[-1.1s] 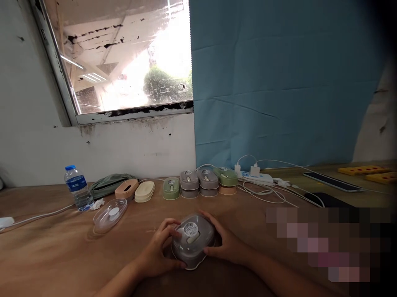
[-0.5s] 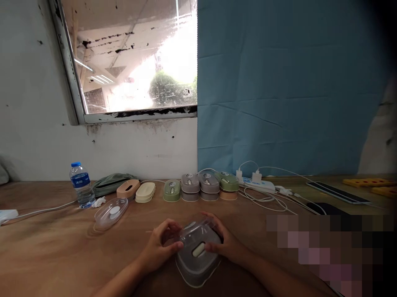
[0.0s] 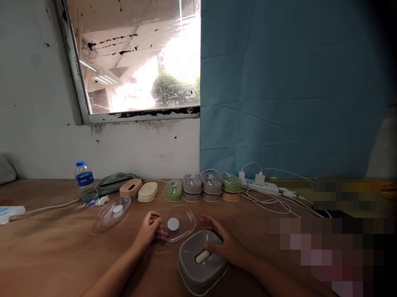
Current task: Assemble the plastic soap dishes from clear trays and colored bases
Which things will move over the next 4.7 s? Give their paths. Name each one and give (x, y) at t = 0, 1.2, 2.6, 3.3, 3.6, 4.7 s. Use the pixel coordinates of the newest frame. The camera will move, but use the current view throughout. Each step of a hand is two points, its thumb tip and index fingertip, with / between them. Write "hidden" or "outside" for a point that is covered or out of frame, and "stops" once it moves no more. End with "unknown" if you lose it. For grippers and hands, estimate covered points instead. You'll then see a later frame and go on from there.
clear plastic soap dish lid: (177, 223) (115, 205) (117, 209) stops
gray slotted soap dish shell: (202, 259) (201, 259) (201, 260) (206, 258) (205, 253) (196, 233)
left hand: (163, 216)/(160, 216) (114, 207)/(117, 208) (122, 211)/(124, 209) outside/(209, 278) (198, 284)/(205, 264) (180, 249)/(183, 237)
right hand: (205, 245)/(202, 216) (205, 241)/(201, 227) (206, 241)/(202, 228) (207, 237)/(202, 228) (209, 229)/(203, 226) (220, 245)/(204, 223)

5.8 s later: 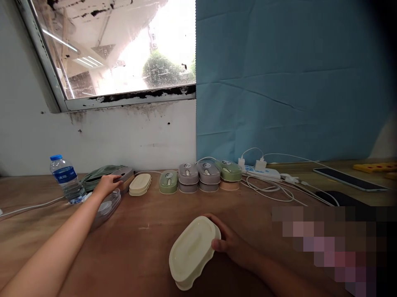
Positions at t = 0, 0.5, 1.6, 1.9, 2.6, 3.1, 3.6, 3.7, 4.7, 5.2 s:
cream scalloped soap dish base: (194, 251) (194, 251) (197, 245) (196, 230) (143, 177) (143, 179) (139, 180) stops
clear plastic soap dish lid: (169, 177) (169, 177) (169, 177) (169, 177) (169, 177) (169, 177) (169, 177) (169, 177) (186, 233) (191, 244)
green slotted soap dish shell: (169, 183) (169, 183) (169, 183) (169, 183) (169, 183) (169, 183) (169, 183) (169, 183) (187, 242) (191, 252)
left hand: (123, 181)/(122, 177) (122, 181)/(123, 177) (185, 292)/(190, 267) (182, 259)/(185, 248) (143, 182)/(145, 181) (143, 186)/(145, 186) (155, 186)/(154, 177) (162, 188)/(160, 177) (168, 279)/(178, 230) (170, 284)/(181, 243)
right hand: (213, 244)/(200, 223) (213, 244)/(200, 222) (212, 231)/(203, 219) (214, 217)/(200, 212) (209, 223)/(202, 224) (207, 254)/(201, 250) (208, 256)/(201, 251) (208, 257)/(201, 251) (206, 254)/(204, 213) (209, 287)/(196, 221)

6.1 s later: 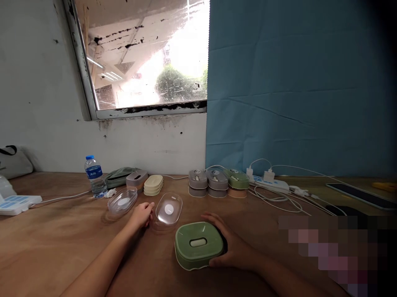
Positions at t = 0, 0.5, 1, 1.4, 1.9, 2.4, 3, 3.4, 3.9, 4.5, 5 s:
clear plastic soap dish lid: (169, 210) (167, 208) (163, 199) (115, 188) (121, 197) stops
green slotted soap dish shell: (198, 244) (199, 245) (199, 245) (199, 244) (199, 244) (199, 244) (199, 244) (198, 244) (201, 240) (193, 225) (159, 210)
left hand: (155, 201)/(153, 211) (177, 226)/(175, 226) (162, 208)/(164, 209) (119, 194)/(120, 193) (120, 198)/(121, 197) (124, 202)/(124, 203) (125, 202)/(125, 203) (125, 202)/(126, 202) (194, 257)/(194, 218) (193, 242)/(187, 217) (166, 217)/(153, 207)
right hand: (214, 269)/(203, 218) (213, 269)/(203, 219) (213, 268)/(202, 220) (213, 268)/(202, 220) (212, 268)/(202, 221) (213, 269)/(202, 222) (214, 273)/(202, 222) (214, 274)/(201, 222) (214, 269)/(206, 216) (214, 270)/(208, 209) (214, 270)/(206, 214)

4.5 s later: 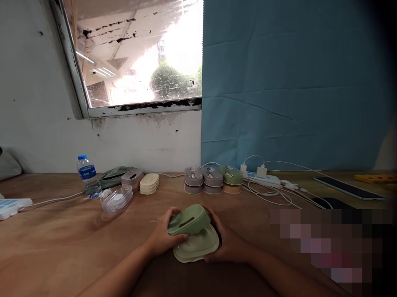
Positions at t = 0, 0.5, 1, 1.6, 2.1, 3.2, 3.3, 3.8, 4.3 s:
green slotted soap dish shell: (189, 221) (155, 208) (143, 202) (140, 200) (139, 202) stops
cream scalloped soap dish base: (197, 244) (195, 240) (195, 240) (196, 239) (195, 239) (157, 176) (154, 174) (152, 179) (152, 179)
left hand: (188, 238)/(183, 214) (162, 215)/(149, 206) (149, 208)/(138, 204) (148, 205)/(145, 202) (155, 206)/(153, 199) (157, 186)/(158, 185) (156, 181)/(156, 180) (153, 181)/(152, 183) (154, 182)/(153, 183)
right hand: (209, 264)/(203, 205) (209, 264)/(201, 210) (208, 264)/(200, 214) (208, 264)/(199, 216) (208, 262)/(200, 216) (209, 240)/(202, 216) (210, 242)/(202, 220) (210, 241)/(206, 239) (209, 243)/(205, 241)

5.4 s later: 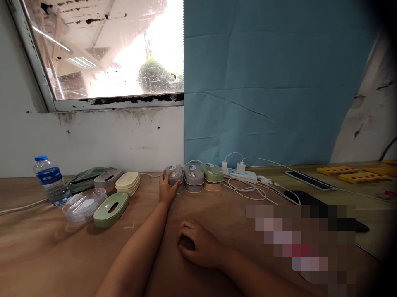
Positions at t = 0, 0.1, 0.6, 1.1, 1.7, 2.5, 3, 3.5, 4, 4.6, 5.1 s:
clear plastic soap dish lid: (174, 172) (168, 171) (153, 196) (168, 225) (152, 212) (153, 208) (152, 209) (128, 189) (75, 192) (83, 203) (84, 202)
gray slotted soap dish shell: (174, 177) (168, 176) (154, 202) (169, 233) (166, 237) stops
left hand: (178, 180)/(172, 172) (173, 179)/(167, 172) (153, 214)/(149, 200) (155, 259)/(156, 230) (145, 215)/(146, 215) (147, 216)/(145, 205) (153, 227)/(162, 213) (131, 205)/(137, 200) (77, 201)/(80, 199) (83, 206)/(85, 206) (85, 207)/(86, 207)
right hand: (184, 247)/(179, 245) (184, 248)/(179, 245) (186, 244)/(177, 234) (182, 242)/(180, 208) (180, 256)/(174, 215) (181, 257)/(171, 233) stops

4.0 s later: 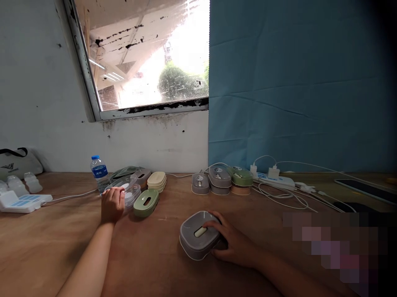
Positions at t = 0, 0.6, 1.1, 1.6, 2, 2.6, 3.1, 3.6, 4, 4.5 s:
clear plastic soap dish lid: (123, 185) (127, 194) stops
gray slotted soap dish shell: (200, 233) (200, 234) (200, 233) (199, 233) (197, 234) (199, 225) (203, 229) (156, 192) (149, 196) (149, 195)
cream scalloped soap dish base: hidden hidden hidden hidden hidden hidden (200, 242) (201, 235) stops
left hand: (124, 193)/(125, 191) (127, 198)/(128, 198) (128, 199)/(128, 198) (128, 199)/(128, 199) (156, 202)/(154, 192) (195, 237)/(197, 227) (193, 227)/(198, 228) (163, 199)/(160, 196) (155, 197)/(150, 197) (155, 198)/(151, 198)
right hand: (216, 252)/(204, 228) (216, 254)/(204, 228) (216, 253)/(204, 228) (216, 253)/(205, 228) (214, 251)/(206, 228) (212, 232)/(212, 219) (217, 238)/(212, 209) (215, 247)/(211, 210) stops

